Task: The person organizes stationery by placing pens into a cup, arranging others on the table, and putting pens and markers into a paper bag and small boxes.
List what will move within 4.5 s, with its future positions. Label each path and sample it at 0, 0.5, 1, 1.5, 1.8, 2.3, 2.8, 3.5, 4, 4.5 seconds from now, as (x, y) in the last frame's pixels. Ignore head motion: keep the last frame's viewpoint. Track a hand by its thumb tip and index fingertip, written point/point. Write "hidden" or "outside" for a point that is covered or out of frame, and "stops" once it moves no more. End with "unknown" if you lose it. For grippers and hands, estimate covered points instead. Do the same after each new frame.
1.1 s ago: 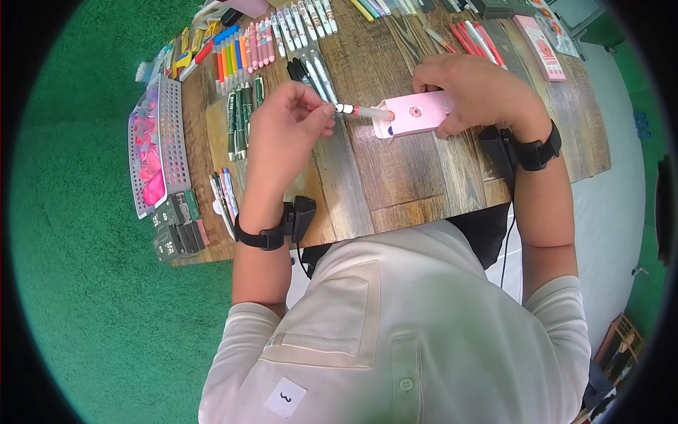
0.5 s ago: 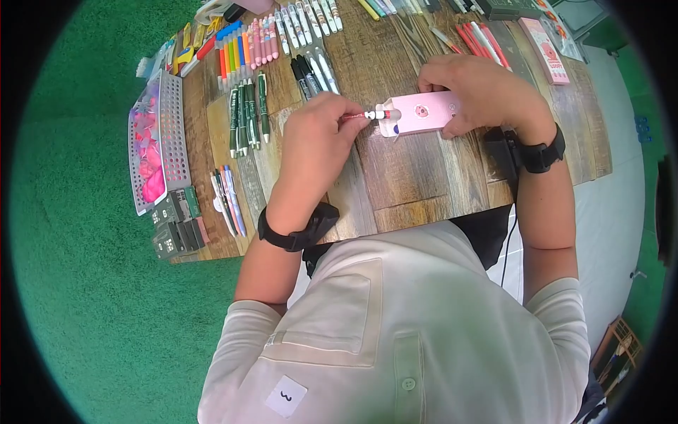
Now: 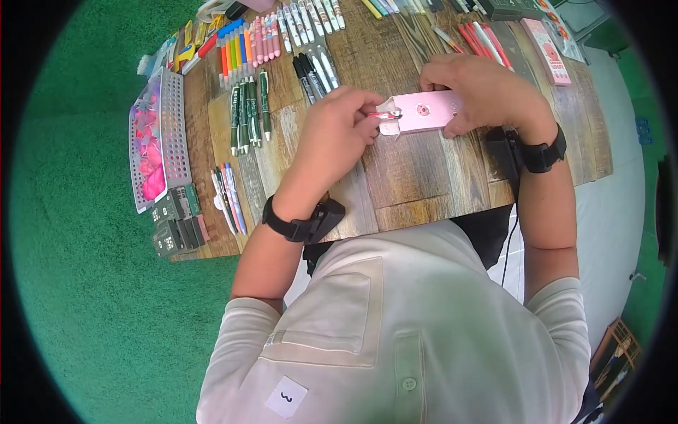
pink cardboard pen box: (426, 111) (427, 111) (422, 107) (387, 33) (386, 54) (388, 55) (392, 54) (398, 54) stops
left hand: (376, 121)/(380, 105) (376, 116)/(376, 113) (389, 110)/(375, 91) (370, 29)/(387, 18) (345, 23)/(388, 5) (350, 28)/(387, 2) (361, 34)/(391, 7) (373, 32)/(395, 20) stops
right hand: (457, 125)/(438, 90) (456, 124)/(436, 89) (450, 120)/(433, 86) (377, 66)/(395, 16) (409, 39)/(405, 13) (405, 36)/(400, 22) (414, 39)/(409, 26) (411, 34)/(418, 26) (410, 32)/(416, 27) (405, 38)/(415, 32)

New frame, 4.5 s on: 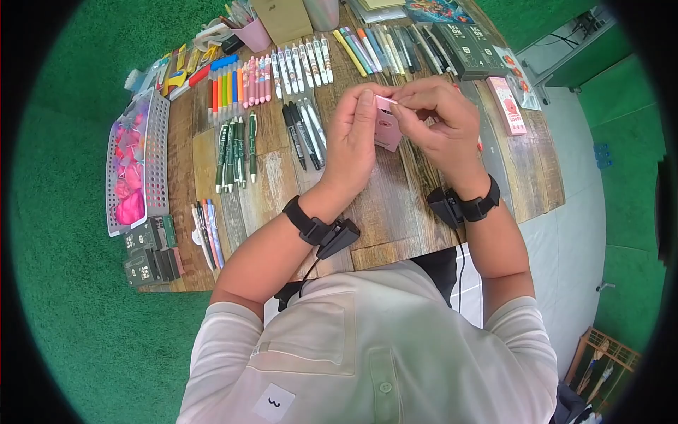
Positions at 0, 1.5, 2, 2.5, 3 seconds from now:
pink cardboard pen box: (388, 124) (364, 91) (372, 87) (408, 103) (522, 100)
left hand: (367, 95)/(387, 93) (284, 64)/(319, 45) (346, 76)/(333, 47) (383, 94)/(362, 56) (371, 95)/(369, 73)
right hand: (395, 108)/(405, 104) (379, 132)/(395, 90) (383, 129)/(399, 85) (422, 146)/(436, 101) (518, 123)/(533, 119)

